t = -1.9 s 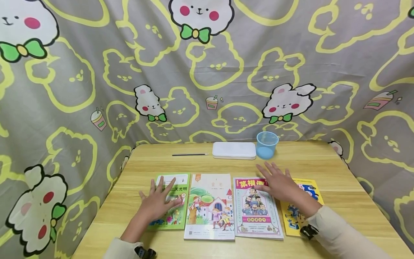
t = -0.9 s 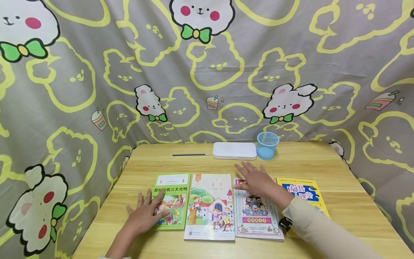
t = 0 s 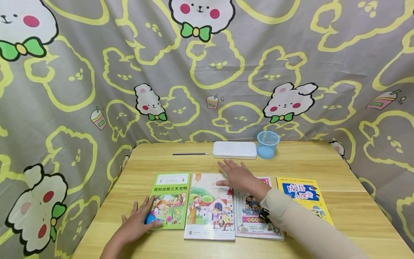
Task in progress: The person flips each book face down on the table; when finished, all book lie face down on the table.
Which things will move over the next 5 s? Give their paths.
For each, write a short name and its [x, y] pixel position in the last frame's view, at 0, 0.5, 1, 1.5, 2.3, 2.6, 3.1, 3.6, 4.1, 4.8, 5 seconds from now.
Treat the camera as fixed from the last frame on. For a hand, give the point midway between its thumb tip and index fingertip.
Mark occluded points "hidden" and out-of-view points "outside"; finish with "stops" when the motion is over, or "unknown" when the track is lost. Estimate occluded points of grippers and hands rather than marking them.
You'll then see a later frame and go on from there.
right hand: [217, 174] [208, 174] [199, 176] [188, 178] stops

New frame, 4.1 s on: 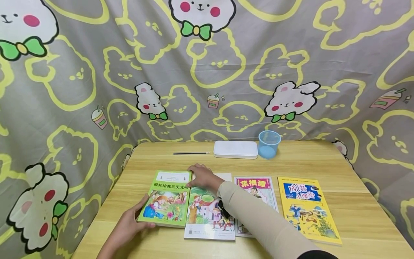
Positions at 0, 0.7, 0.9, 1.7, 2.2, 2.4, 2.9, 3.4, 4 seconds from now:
left hand: [151, 211] [150, 204] [151, 203] [150, 201] [151, 200] [151, 200] [154, 199] stops
right hand: [186, 179] [186, 179] [186, 179] [185, 179] [184, 179] [181, 178] [173, 169] [167, 159] [164, 157]

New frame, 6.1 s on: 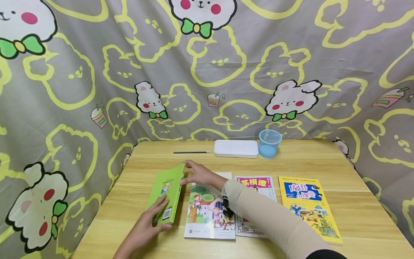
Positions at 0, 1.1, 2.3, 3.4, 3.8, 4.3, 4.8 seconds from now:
right hand: [180, 172] [184, 181] [185, 182] [196, 180] [202, 179] [211, 180] [220, 179]

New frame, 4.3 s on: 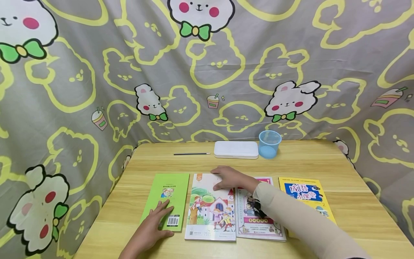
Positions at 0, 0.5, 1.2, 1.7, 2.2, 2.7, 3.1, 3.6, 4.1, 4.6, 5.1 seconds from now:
right hand: [211, 181] [220, 180] [225, 180] stops

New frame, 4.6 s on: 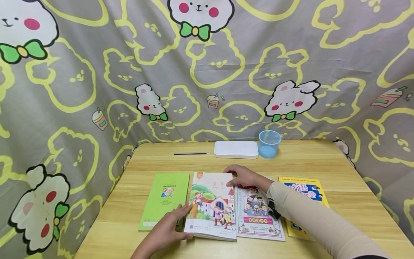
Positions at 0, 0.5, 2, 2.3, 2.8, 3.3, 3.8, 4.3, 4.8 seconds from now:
left hand: [193, 222] [193, 219] [193, 206] [192, 207] [191, 207] [193, 207] stops
right hand: [225, 180] [225, 180] [225, 179] [225, 179] [223, 180] [214, 175] [206, 166] [201, 160] [198, 159]

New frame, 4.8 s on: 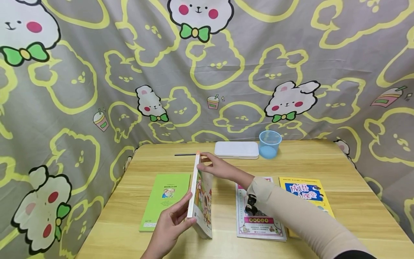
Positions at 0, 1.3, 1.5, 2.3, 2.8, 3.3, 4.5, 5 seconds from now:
left hand: [195, 206] [201, 207] [202, 207] [215, 213] [220, 218] [220, 225] stops
right hand: [198, 159] [203, 160] [206, 160] [214, 165] [218, 169] [224, 173] [230, 179] [229, 180]

